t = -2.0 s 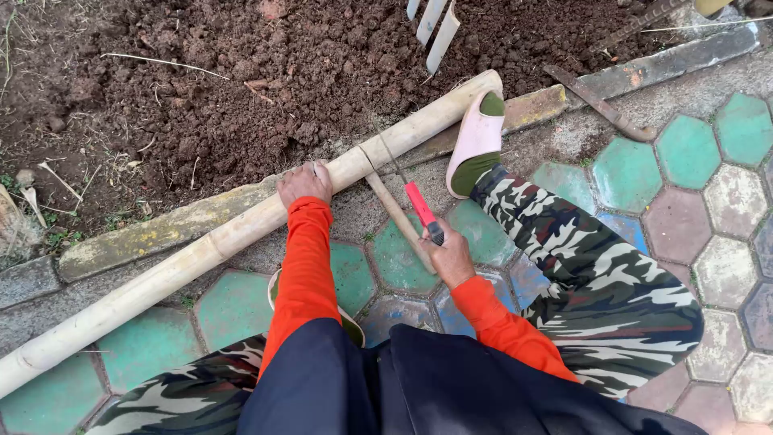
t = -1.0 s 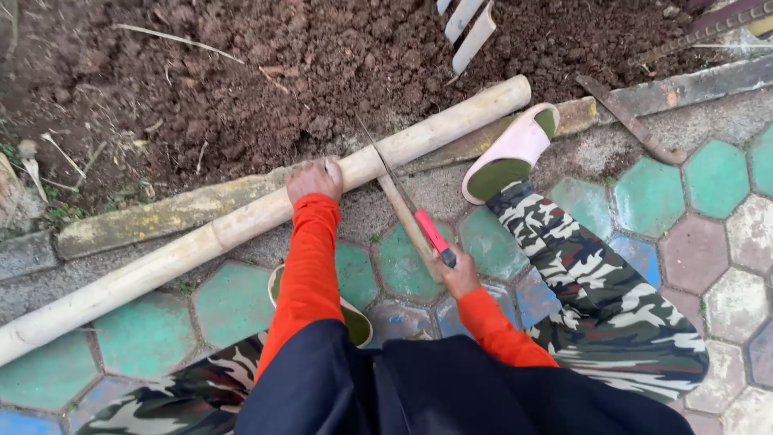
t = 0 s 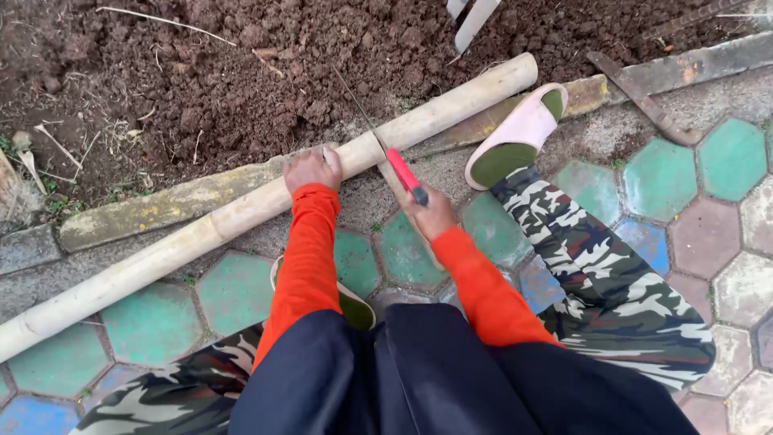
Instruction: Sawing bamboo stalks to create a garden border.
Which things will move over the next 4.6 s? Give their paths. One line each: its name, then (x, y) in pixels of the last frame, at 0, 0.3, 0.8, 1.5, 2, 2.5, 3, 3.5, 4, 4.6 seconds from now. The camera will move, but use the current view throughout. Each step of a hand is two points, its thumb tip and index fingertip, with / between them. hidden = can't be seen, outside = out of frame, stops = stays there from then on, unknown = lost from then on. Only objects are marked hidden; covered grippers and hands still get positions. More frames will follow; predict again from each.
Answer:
red-handled hand saw: (391, 156) (415, 186) (396, 162) (417, 195) (412, 189) (406, 177) (393, 152) (406, 184) (402, 177) (410, 160)
left hand: (326, 149)/(321, 155) (328, 144)/(320, 155) (328, 149)/(321, 156) (327, 141)/(317, 152) (326, 143)/(317, 153) (328, 142)/(320, 151) (328, 145)/(319, 152) (329, 149)/(316, 153) (330, 155)/(320, 159) (335, 172)/(314, 154)
right hand: (409, 209)/(412, 202) (424, 240)/(428, 233) (409, 215)/(414, 208) (426, 241)/(428, 236) (423, 230)/(424, 222) (417, 221)/(420, 217) (406, 209)/(410, 204) (419, 235)/(423, 229) (419, 230)/(422, 224) (422, 193)/(426, 190)

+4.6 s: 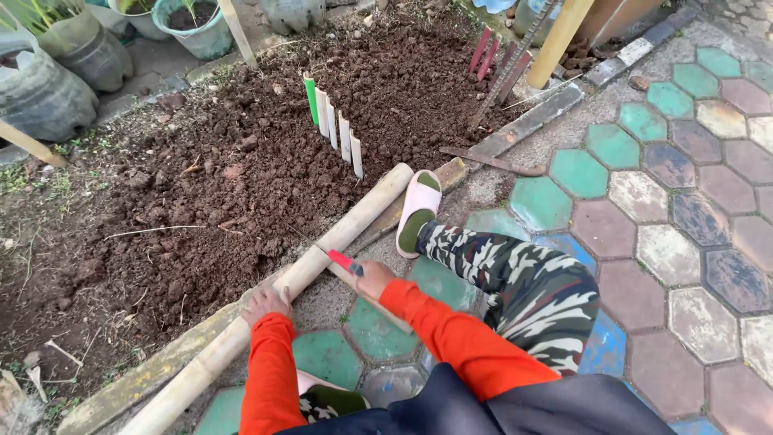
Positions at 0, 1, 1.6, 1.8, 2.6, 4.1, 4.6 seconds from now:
long split bamboo pole: (236, 335) (235, 339) (246, 300) (253, 296) (252, 292) (233, 319) (234, 318)
red-handled hand saw: (333, 256) (328, 251) (329, 248) (331, 248) (327, 251) (341, 260) (358, 275)
left hand: (286, 291)/(267, 284) (51, 413)/(30, 398) (247, 319)/(261, 280) (260, 312)/(264, 279) (261, 316)/(255, 283) (265, 316)/(255, 299) (269, 317)/(256, 297)
right hand: (352, 276)/(355, 275) (343, 272)/(347, 271) (348, 277)/(352, 273) (346, 276)/(352, 273) (340, 277)/(347, 275) (357, 290)/(367, 278) (376, 305)/(384, 287)

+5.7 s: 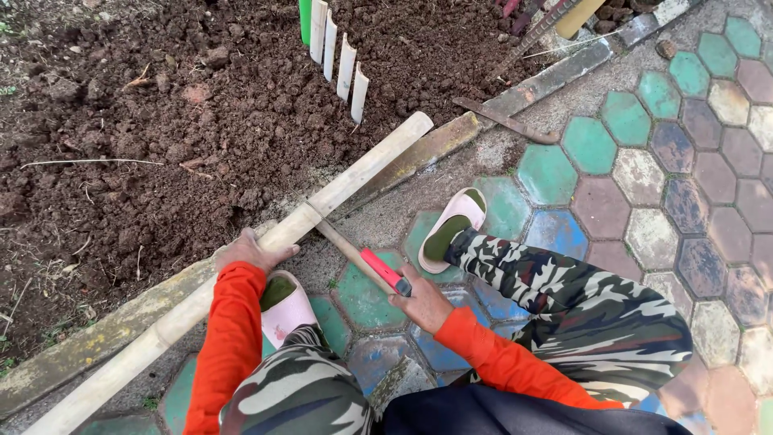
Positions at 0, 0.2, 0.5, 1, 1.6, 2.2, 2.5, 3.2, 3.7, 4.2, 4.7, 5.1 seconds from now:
long split bamboo pole: (217, 288) (216, 290) (214, 292) (216, 296) (216, 291) (208, 301) (193, 316) (203, 314) (195, 301) (185, 295) (202, 292) (205, 308)
red-handled hand saw: (367, 255) (368, 256) (368, 255) (371, 261) (422, 249) (517, 163) (495, 160) (477, 182) stops
wooden-handled hammer: (354, 255) (354, 255) (354, 255) (354, 255) (354, 255) (354, 255) (354, 255) (354, 255) (352, 246) (363, 247) (378, 224) (352, 215)
left hand: (298, 251)/(253, 240) (300, 254)/(257, 242) (300, 255)/(260, 240) (289, 262)/(258, 233) (268, 249)/(235, 240) (216, 303)/(182, 279) (230, 323)/(188, 290) (238, 306)/(211, 304) (243, 288)/(202, 278) (213, 300)/(196, 274) (237, 300)/(211, 265) (248, 293)/(214, 273)
right hand: (389, 299)/(398, 275) (391, 301)/(400, 278) (390, 300)/(400, 281) (392, 303)/(404, 280) (458, 297)/(466, 270) (557, 198)/(556, 171) (503, 194)/(515, 169) (389, 160)/(373, 138) (362, 257)/(352, 233) (375, 261)/(369, 248) (379, 238)/(367, 230) (343, 219)/(346, 223)

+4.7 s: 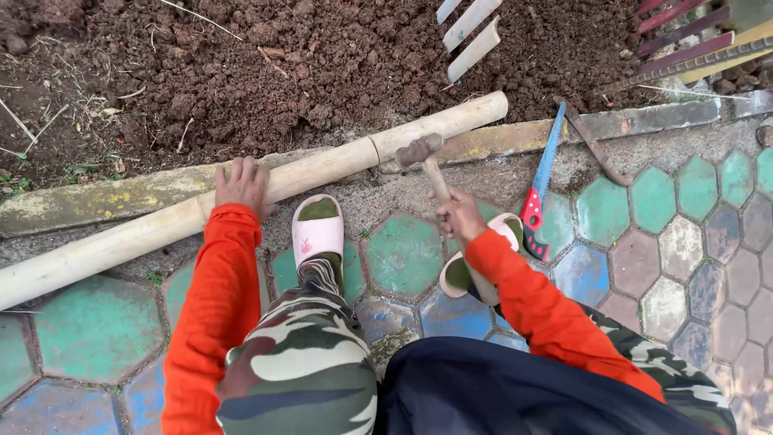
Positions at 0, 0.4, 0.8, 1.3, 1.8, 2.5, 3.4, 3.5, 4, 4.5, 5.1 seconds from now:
long split bamboo pole: (248, 193) (247, 213) (248, 211) (246, 213) (248, 215) (257, 213) (245, 206) (249, 200) (254, 188) (299, 159) (380, 213)
red-handled hand saw: (537, 190) (537, 190) (537, 190) (537, 190) (537, 190) (537, 190) (537, 190) (537, 190) (537, 190) (537, 187) (571, 177)
wooden-handled hammer: (444, 199) (430, 181) (425, 184) (420, 189) (445, 180) (417, 263) stops
left hand: (276, 214)/(264, 171) (290, 212)/(264, 180) (295, 214)/(269, 180) (296, 219)/(272, 188) (291, 217)/(267, 183) (274, 225)/(269, 184) (269, 197)/(252, 195) (274, 201)/(254, 197) (274, 191)/(253, 188) (291, 198)/(274, 159) (256, 174)/(250, 136)
right hand: (439, 212)/(430, 200) (420, 182)/(418, 186) (420, 184)/(420, 193) (412, 192)/(420, 193) (428, 182)/(427, 181) (405, 257)/(414, 265) (426, 138)/(431, 135) (427, 138)/(430, 136) (431, 142)/(431, 123) (517, 202)/(550, 199) (564, 201)/(568, 205)

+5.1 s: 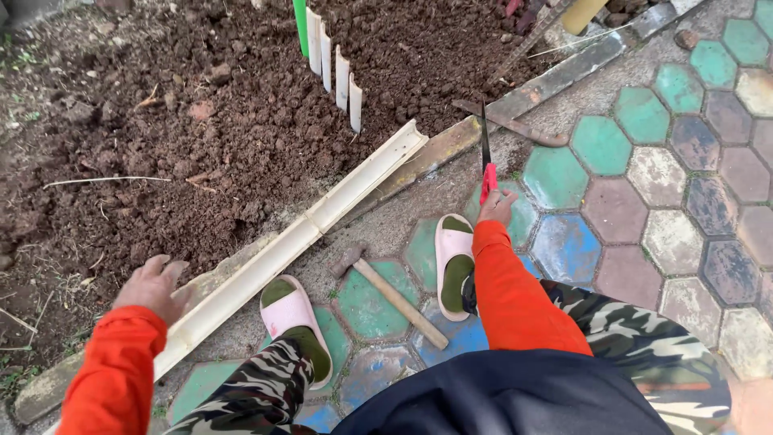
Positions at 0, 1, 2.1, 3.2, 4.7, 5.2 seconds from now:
long split bamboo pole: (239, 288) (239, 288) (239, 288) (141, 319) (137, 318) (132, 319)
red-handled hand saw: (488, 167) (478, 151) (440, 134) (341, 246) (357, 258) (331, 234)
wooden-handled hammer: (391, 296) (392, 286) (425, 201) stops
left hand: (194, 286)/(181, 258) (394, 272)/(380, 282) (369, 221)/(367, 199) (285, 250)/(251, 235) (283, 255)/(253, 239) (284, 257)/(252, 239)
right hand: (496, 188)/(504, 190) (477, 180)/(478, 183) (435, 181)/(449, 164) (352, 292)/(354, 267) (363, 297)/(369, 287) (350, 283)/(357, 272)

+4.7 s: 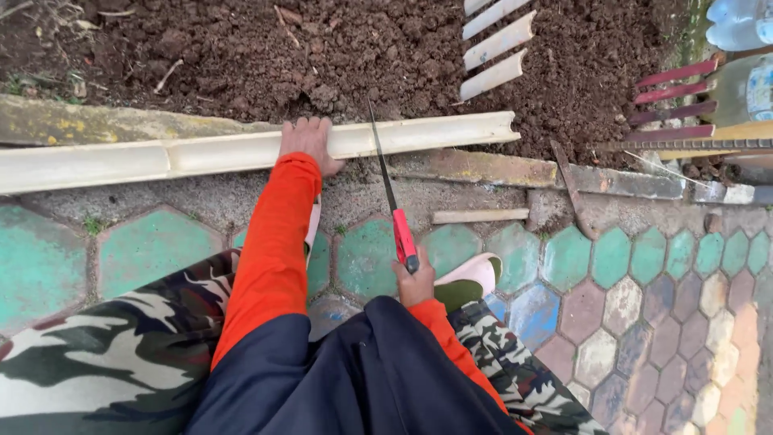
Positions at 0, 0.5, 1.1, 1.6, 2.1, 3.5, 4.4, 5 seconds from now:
long split bamboo pole: (239, 152) (236, 154) (229, 154) (212, 146) (228, 139) (226, 129) (228, 131) (236, 127)
red-handled hand saw: (397, 213) (394, 176) (394, 175) (394, 180) (394, 205) (395, 206) (394, 199) (386, 148)
right hand: (393, 256)/(404, 251) (395, 238)/(407, 232) (390, 235)/(399, 222) (389, 228)/(399, 216) (388, 239)/(399, 232) (390, 247)/(398, 233) (389, 241)/(397, 231) (383, 202)/(392, 197)

